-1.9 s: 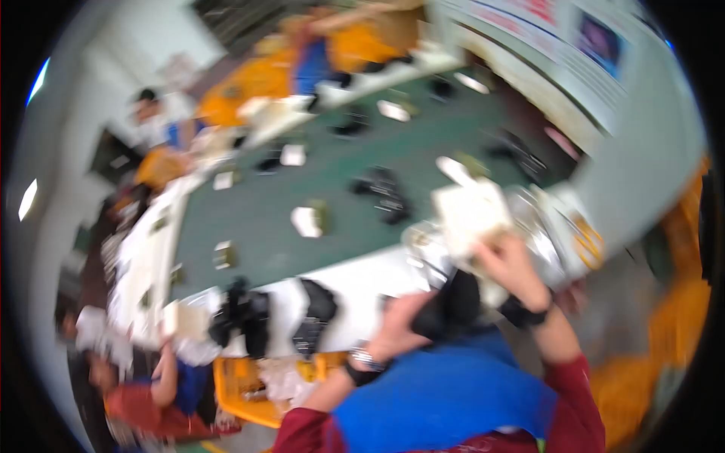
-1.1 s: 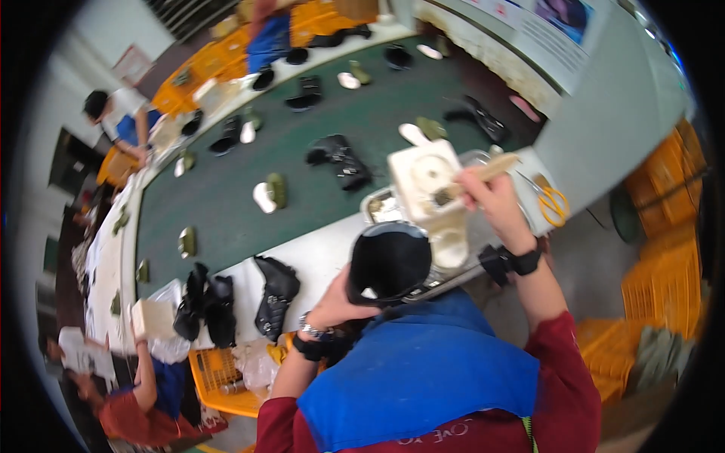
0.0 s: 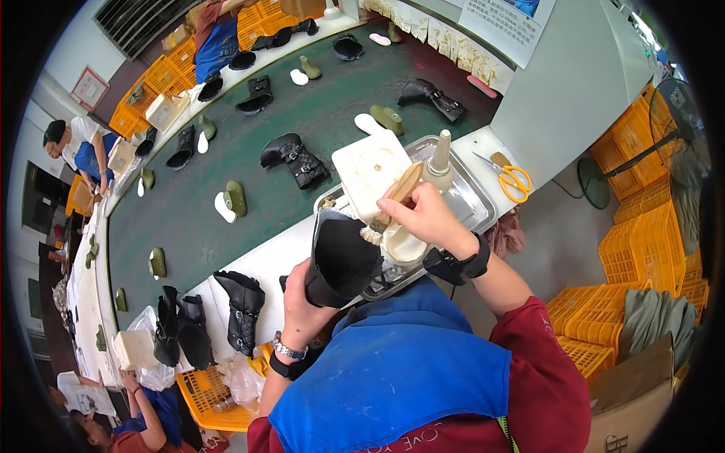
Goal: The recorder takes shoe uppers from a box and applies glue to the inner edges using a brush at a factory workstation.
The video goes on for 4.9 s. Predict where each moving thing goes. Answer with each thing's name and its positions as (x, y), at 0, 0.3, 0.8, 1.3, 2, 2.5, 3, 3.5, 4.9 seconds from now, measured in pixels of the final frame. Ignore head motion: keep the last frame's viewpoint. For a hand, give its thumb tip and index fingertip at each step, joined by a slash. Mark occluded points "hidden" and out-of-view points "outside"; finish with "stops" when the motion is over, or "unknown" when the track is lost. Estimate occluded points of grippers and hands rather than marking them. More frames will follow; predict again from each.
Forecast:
wooden-handled glue brush: (393, 199) (386, 193) (419, 204) (423, 238) (369, 211) (361, 217) (345, 239) (363, 222) (348, 236)
black buckled boot upper: (342, 260) (347, 263) (299, 277) (268, 270) (309, 255) (298, 249) (288, 239) (292, 245) (282, 247)
left hand: (342, 294)/(317, 259) (346, 299)/(322, 262) (284, 280)/(291, 263) (246, 262)/(274, 248) (319, 294)/(287, 238) (310, 285)/(273, 238) (299, 269)/(264, 235) (306, 279)/(269, 239) (292, 270)/(277, 243)
right hand: (381, 204)/(384, 206) (373, 197)/(374, 199) (416, 198)/(411, 205) (413, 241)/(423, 246) (353, 209)/(352, 207) (343, 218)/(346, 215) (328, 244)/(334, 245) (346, 222)/(348, 220) (331, 234)/(333, 232)

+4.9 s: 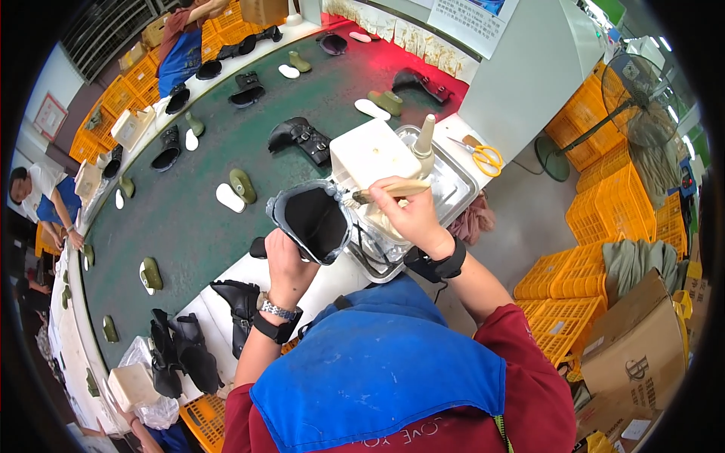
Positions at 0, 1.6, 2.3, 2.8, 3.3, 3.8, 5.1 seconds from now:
wooden-handled glue brush: (391, 191) (437, 185) (412, 153) (378, 197) (360, 198) (450, 215) (378, 211)
black buckled boot upper: (309, 223) (257, 226) (316, 274) (318, 278) (320, 281) (189, 222) (210, 218)
black buckled boot upper: (240, 310) (240, 310) (240, 310) (240, 310) (240, 310) (240, 310) (225, 327)
left hand: (318, 248)/(306, 218) (226, 235)/(265, 210) (280, 302)/(317, 269) unknown
right hand: (375, 191)/(373, 191) (440, 176)/(427, 182) (400, 162)/(382, 161) (364, 222)/(371, 220) (347, 216)/(347, 213) (439, 213)/(431, 213) (377, 205)/(371, 208)

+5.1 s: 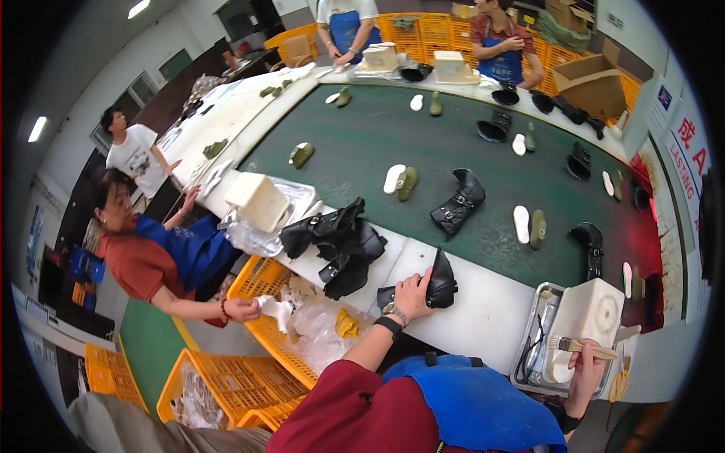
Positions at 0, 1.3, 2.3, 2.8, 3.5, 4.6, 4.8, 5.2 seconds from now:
wooden-handled glue brush: (583, 348) (577, 374) (626, 373) (617, 381) (617, 351) (616, 350) (611, 350) (613, 340)
black buckled boot upper: (428, 289) (646, 345) (624, 379) (630, 386) (647, 380) (648, 360) stops
left hand: (428, 309)/(427, 267) (525, 313)/(535, 288) (527, 357)/(542, 347) (535, 368)/(547, 353) (541, 381)/(569, 333) (535, 353)/(565, 318) (539, 350)/(564, 314) (535, 353)/(560, 315)
right hand: (588, 345)/(582, 341) (576, 368)/(573, 370) (624, 369)/(621, 364) (610, 380)/(615, 374) (613, 353)/(610, 355) (612, 347)/(607, 345) (605, 348)/(601, 346) (610, 336)/(605, 333)

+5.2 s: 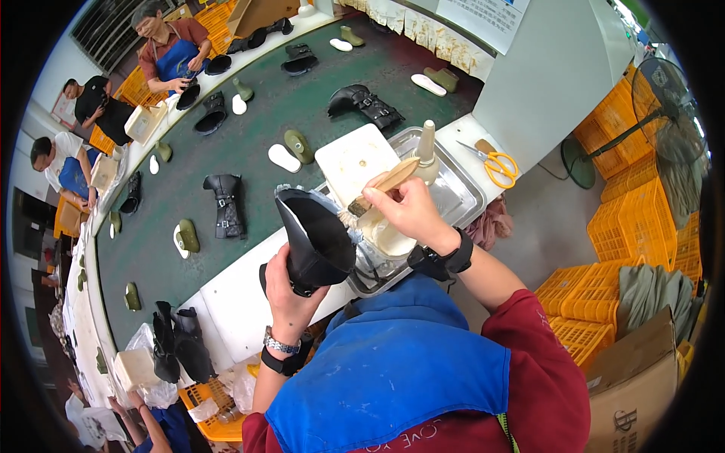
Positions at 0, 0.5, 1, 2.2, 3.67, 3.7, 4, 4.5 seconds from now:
wooden-handled glue brush: (383, 187) (431, 198) (416, 222) (454, 208) (345, 226) (348, 224) (357, 201) (333, 212)
black buckled boot upper: (314, 241) (299, 271) (270, 292) (257, 257) (312, 255) (311, 255) (303, 250) (301, 256)
left hand: (322, 282)/(286, 245) (290, 271)/(294, 255) (260, 299)/(275, 275) (288, 275)/(255, 224) (310, 262)/(287, 220) (308, 260)/(284, 219) stops
right hand: (368, 193)/(365, 193) (419, 199)/(422, 212) (410, 227)/(414, 226) (447, 204)/(441, 211) (331, 237)/(343, 235) (332, 236)/(344, 236) (337, 207)/(343, 213) (316, 220)/(325, 220)

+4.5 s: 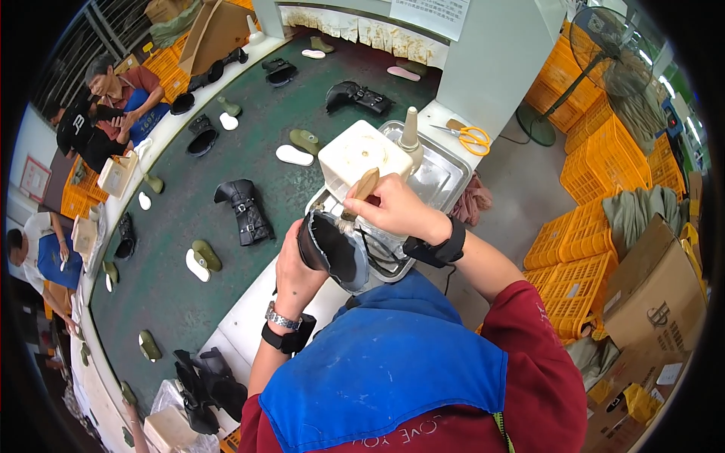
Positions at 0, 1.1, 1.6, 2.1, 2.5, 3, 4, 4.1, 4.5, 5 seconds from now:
wooden-handled glue brush: (360, 194) (405, 183) (409, 193) (376, 208) (349, 205) (350, 217) (304, 206) (294, 200) (314, 197) (299, 260)
black buckled boot upper: (332, 249) (291, 254) (243, 268) (199, 299) (196, 299) (196, 285) stops
black buckled boot upper: (194, 393) (194, 393) (194, 393) (194, 393) (194, 393) (192, 394) (306, 271) (311, 268) (312, 268) (271, 270)
left hand: (334, 251)/(304, 219) (310, 262)/(301, 236) (229, 280)/(230, 270) (187, 299)/(187, 299) (186, 295)/(178, 298) (192, 388)/(175, 384) (328, 327)/(324, 303) (333, 325)/(331, 301) (298, 311)/(280, 286) (320, 294)/(247, 280)
right hand: (348, 203)/(353, 204) (389, 185)/(382, 178) (404, 191)/(397, 188) (368, 207)/(364, 204) (342, 203)/(339, 201) (345, 215)/(339, 214) (295, 213)/(288, 204) (302, 206)/(297, 201) (293, 203)/(297, 201) (277, 257)/(276, 258)

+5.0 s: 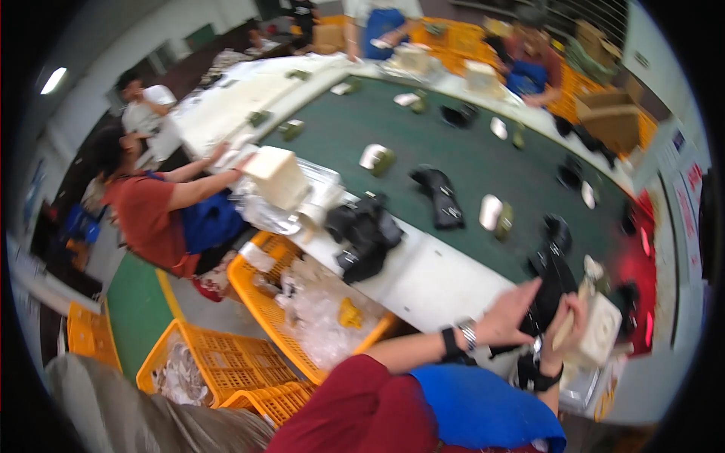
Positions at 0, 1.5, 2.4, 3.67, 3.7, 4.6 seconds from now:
wooden-handled glue brush: (569, 319) hidden (606, 397) (610, 387) (612, 386) (611, 373)
black buckled boot upper: (548, 297) (466, 281) (552, 303) (559, 350) stops
left hand: (529, 339)/(537, 278) (460, 311)/(447, 252) (536, 331)/(549, 296) (551, 357)/(563, 342) (552, 358)/(563, 345) (546, 369)/(572, 339)
right hand: (566, 301)/(567, 302) (502, 254)/(504, 245) (614, 396)/(610, 385) (610, 383)/(604, 381) (614, 381)/(609, 378) (608, 366)/(607, 365)

